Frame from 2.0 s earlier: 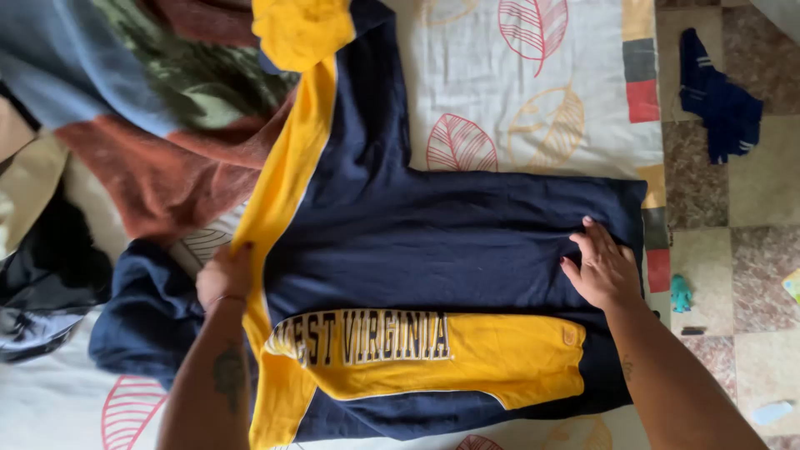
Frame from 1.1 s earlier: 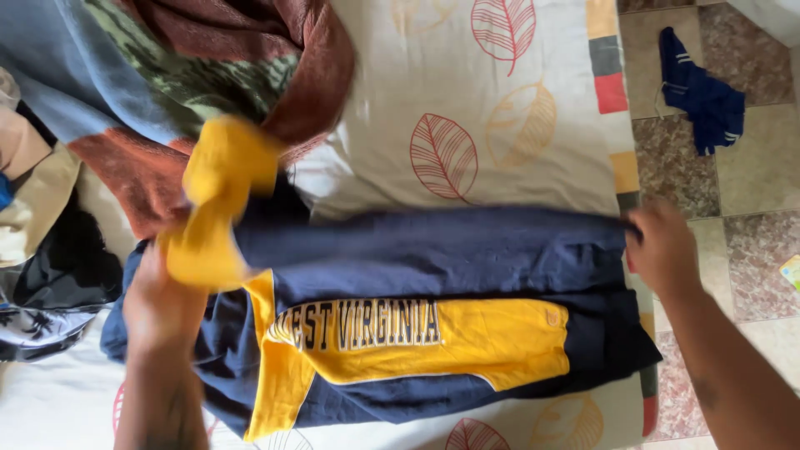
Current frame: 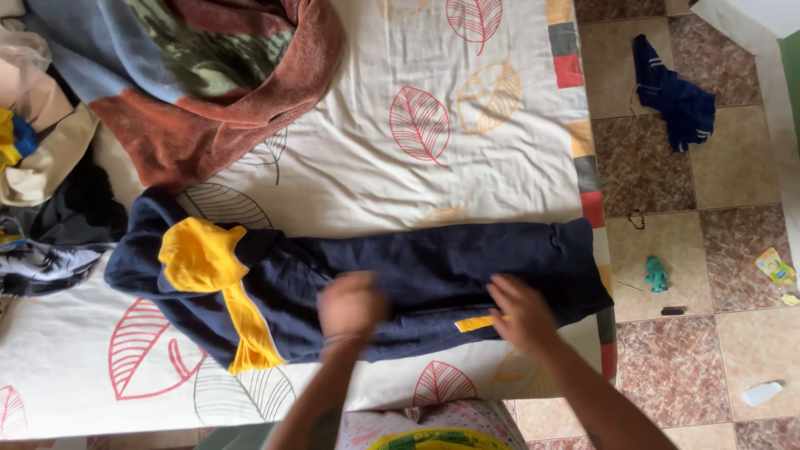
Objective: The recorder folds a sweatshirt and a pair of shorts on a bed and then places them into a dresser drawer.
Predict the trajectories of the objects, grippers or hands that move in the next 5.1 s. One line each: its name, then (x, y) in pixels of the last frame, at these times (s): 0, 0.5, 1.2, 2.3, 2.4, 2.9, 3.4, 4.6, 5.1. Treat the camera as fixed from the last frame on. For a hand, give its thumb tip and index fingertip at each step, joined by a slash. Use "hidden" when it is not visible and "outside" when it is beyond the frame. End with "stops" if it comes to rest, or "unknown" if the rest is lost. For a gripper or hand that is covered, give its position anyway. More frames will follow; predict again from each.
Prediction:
left hand: (372, 293)/(371, 287) (469, 239)/(473, 231) (479, 226)/(485, 218) (484, 214)/(484, 212) (485, 214)/(485, 212) (483, 223)/(476, 208) (472, 212)/(465, 189) (430, 300)/(433, 284) (403, 321)/(408, 308)
right hand: (492, 311)/(491, 285) (482, 263)/(480, 256) (467, 256)/(466, 252) (498, 237)/(497, 236) (500, 235)/(498, 235) (500, 236)/(493, 232) (555, 168)/(574, 161) (619, 271)/(634, 252) (642, 250)/(634, 241)

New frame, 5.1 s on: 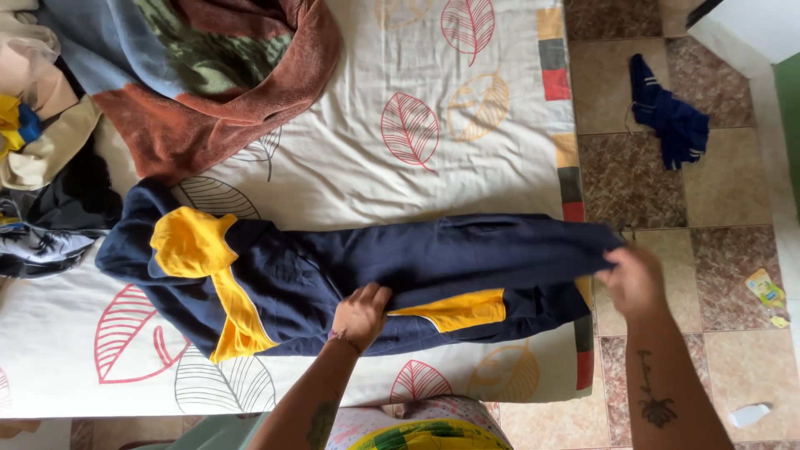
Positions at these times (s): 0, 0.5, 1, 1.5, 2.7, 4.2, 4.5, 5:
navy and yellow hooded sweatshirt: (365, 281) (358, 283) (365, 276) (355, 284) (329, 284) (333, 287) (338, 286) (347, 288)
left hand: (382, 306)/(388, 295) (398, 332)/(396, 318) (418, 317)/(415, 293) (428, 313)/(438, 305) (191, 273)/(162, 243) (268, 330)/(278, 319) (251, 341)/(256, 330) (301, 342)/(302, 323)
right hand: (612, 249)/(606, 241) (553, 240)/(553, 205) (568, 208)/(572, 189) (537, 295)/(546, 267) (346, 322)/(326, 310) (512, 286)/(527, 268) (508, 259)/(519, 256) (508, 253)/(513, 246)

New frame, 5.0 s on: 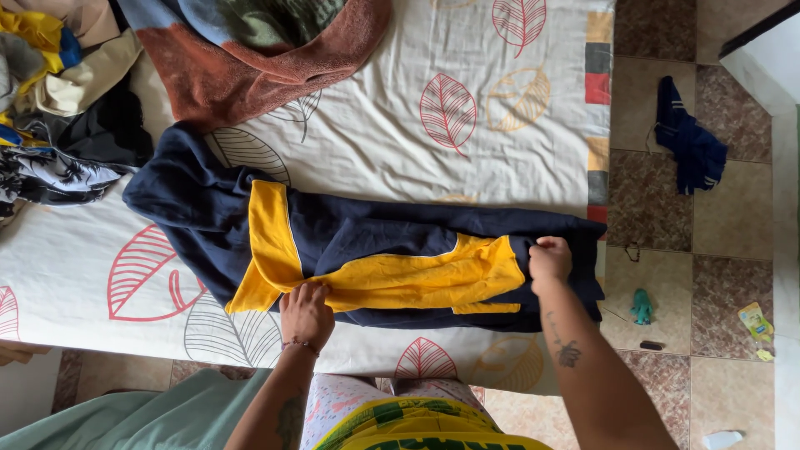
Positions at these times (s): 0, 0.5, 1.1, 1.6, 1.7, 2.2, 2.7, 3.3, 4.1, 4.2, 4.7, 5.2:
navy and yellow hooded sweatshirt: (372, 259) (370, 260) (372, 262) (373, 260) (373, 261) (370, 260) (356, 259) (342, 254) (346, 254) (347, 255) (359, 252) (362, 252)
left hand: (324, 304)/(328, 286) (366, 307)/(364, 280) (358, 298)/(359, 293) (351, 297)/(348, 291) (349, 301)/(343, 295) (317, 326)/(322, 319) (297, 306)/(305, 303) (286, 315)/(296, 312) (306, 276)/(306, 263) (336, 284)/(336, 258) (383, 244)/(388, 212) (386, 240)/(368, 206)
right hand: (532, 247)/(537, 241) (493, 257)/(498, 246) (549, 260)/(549, 251) (519, 261)/(522, 270) (536, 254)/(533, 254) (548, 289)/(562, 274) (342, 237)/(354, 218) (352, 196)/(348, 185) (342, 285)/(348, 247) (367, 288)/(378, 253) (457, 284)/(477, 255) (545, 280)/(572, 265)

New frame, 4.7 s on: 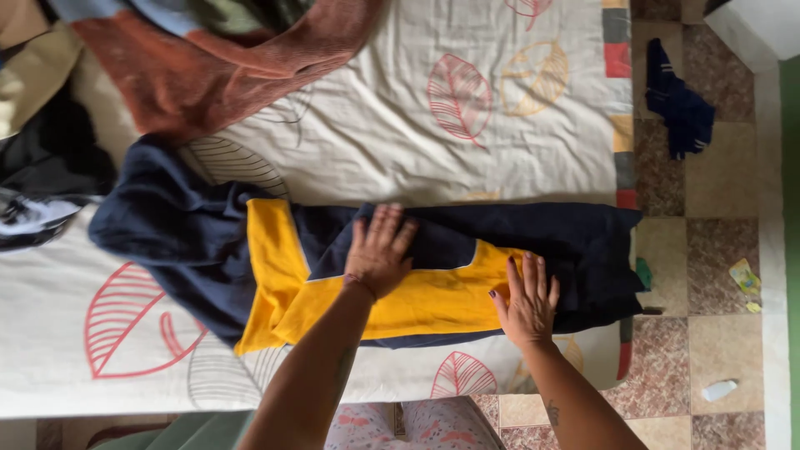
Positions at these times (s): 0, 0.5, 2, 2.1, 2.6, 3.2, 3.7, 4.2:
navy and yellow hooded sweatshirt: (381, 269) (384, 267) (387, 273) (389, 272) (375, 278) (334, 319) (358, 328) (349, 362)
left hand: (410, 258)/(414, 221) (411, 251)/(386, 214) (328, 293)/(314, 263) (248, 286)/(249, 265) (79, 251)/(107, 227) (137, 327)/(164, 296) (39, 284)/(54, 270) (179, 364)/(155, 329)
right hand: (493, 291)/(513, 258) (585, 277)/(613, 258) (460, 277)/(472, 248) (454, 273)/(464, 244) (318, 309)/(327, 260) (157, 339)/(160, 281) (299, 314)/(298, 294) (290, 329)/(299, 317)

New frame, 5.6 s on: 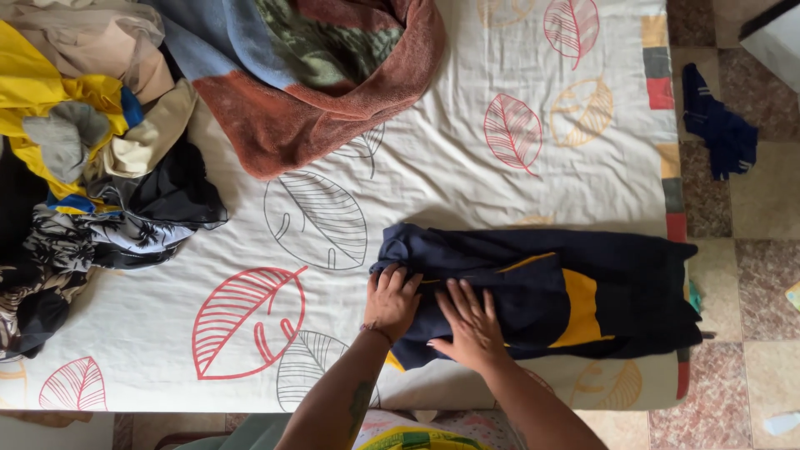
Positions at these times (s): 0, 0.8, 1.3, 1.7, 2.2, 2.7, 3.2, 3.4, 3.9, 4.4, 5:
navy and yellow hooded sweatshirt: (538, 294) (535, 296) (520, 312) (525, 308) (527, 308) (603, 316) (668, 301) (652, 298) (648, 298) (644, 300) (609, 302)
left hand: (419, 294)/(420, 272) (385, 304)/(392, 255) (357, 338)/(346, 343) (416, 285)/(411, 268) (408, 308)/(400, 289) (543, 352)/(492, 282) (696, 395)/(709, 324) (637, 380)/(654, 319) (615, 312)/(611, 273) (610, 260)/(595, 218) (568, 340)/(539, 334)
right hand: (433, 344)/(440, 290) (463, 304)/(463, 272) (448, 314)/(464, 276) (508, 296)/(511, 284) (427, 309)/(452, 284) (542, 318)/(539, 297) (733, 304)/(708, 293) (702, 304)/(688, 293) (700, 329)/(694, 337) (693, 351)/(673, 358) (663, 288)/(660, 267)

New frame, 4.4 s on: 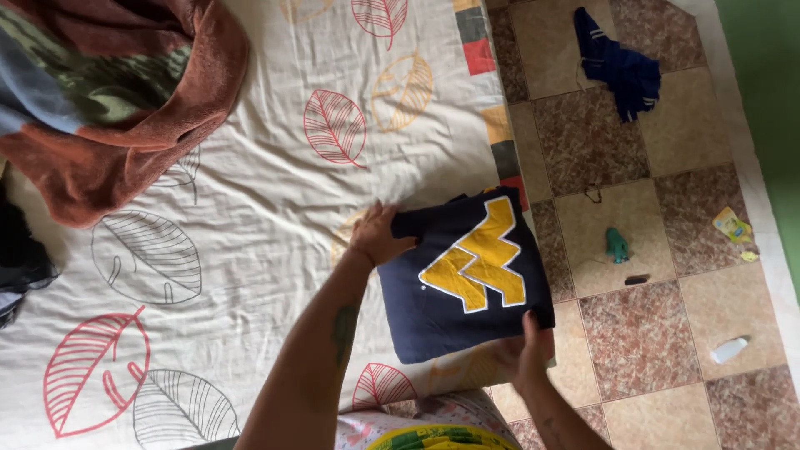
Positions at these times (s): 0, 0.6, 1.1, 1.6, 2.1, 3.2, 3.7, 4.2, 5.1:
navy and yellow hooded sweatshirt: (465, 275) (436, 282) (436, 277) (444, 279) (440, 277) (439, 282) (310, 409) outside outside
left hand: (415, 243)/(398, 203) (399, 328)/(382, 326) (381, 215)/(376, 239) (379, 209)/(391, 224) (376, 215)/(374, 218) (397, 294)/(396, 284) outside/(276, 435) outside outside
right hand: (525, 316)/(514, 325) (477, 260)/(484, 238) (476, 250)/(478, 244) (499, 254)/(509, 248) (410, 272)/(420, 225) (487, 276)/(479, 277) (344, 373)/(346, 361) outside outside

